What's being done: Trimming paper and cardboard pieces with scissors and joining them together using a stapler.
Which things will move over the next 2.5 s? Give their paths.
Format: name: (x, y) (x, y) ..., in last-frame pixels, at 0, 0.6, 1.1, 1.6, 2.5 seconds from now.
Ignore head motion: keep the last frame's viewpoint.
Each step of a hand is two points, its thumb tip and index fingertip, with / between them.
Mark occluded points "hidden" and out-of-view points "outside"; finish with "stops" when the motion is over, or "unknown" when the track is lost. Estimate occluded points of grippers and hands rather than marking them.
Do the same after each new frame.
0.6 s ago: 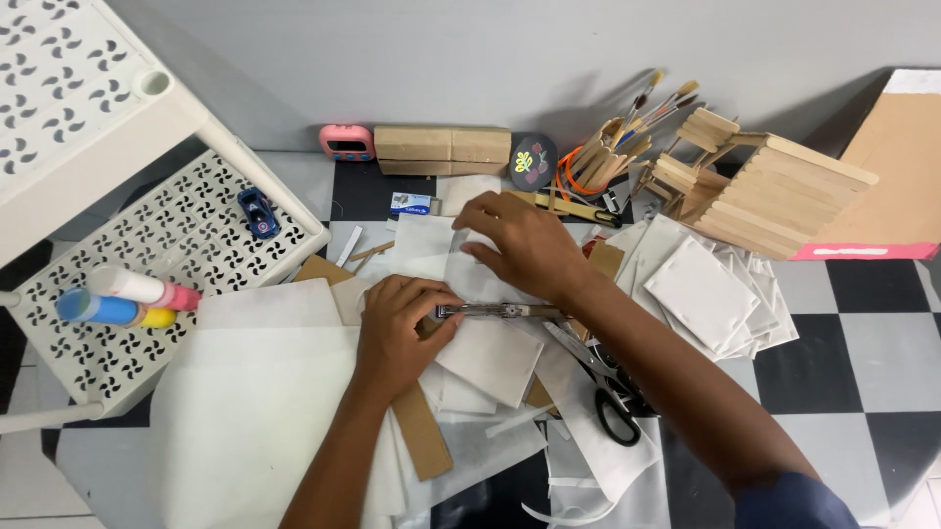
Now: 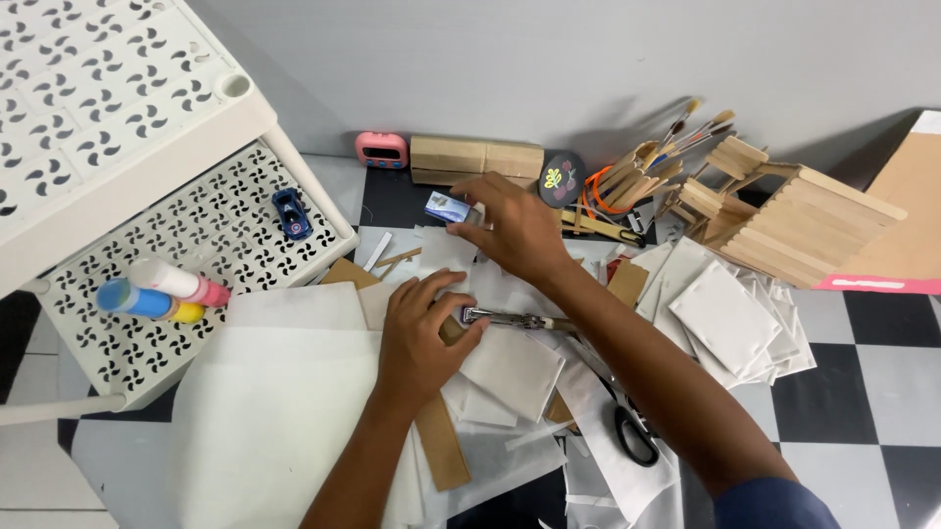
small blue and white staple box: (448, 209) (543, 246) (530, 282) stops
left hand: (486, 318)/(473, 305) (479, 309)/(477, 297) (521, 294)/(505, 256) (526, 299)/(502, 270) (524, 305)/(489, 262)
right hand: (456, 231)/(454, 196) (549, 268)/(563, 233) (532, 309)/(544, 290) (532, 304)/(546, 288) (529, 308)/(546, 302)

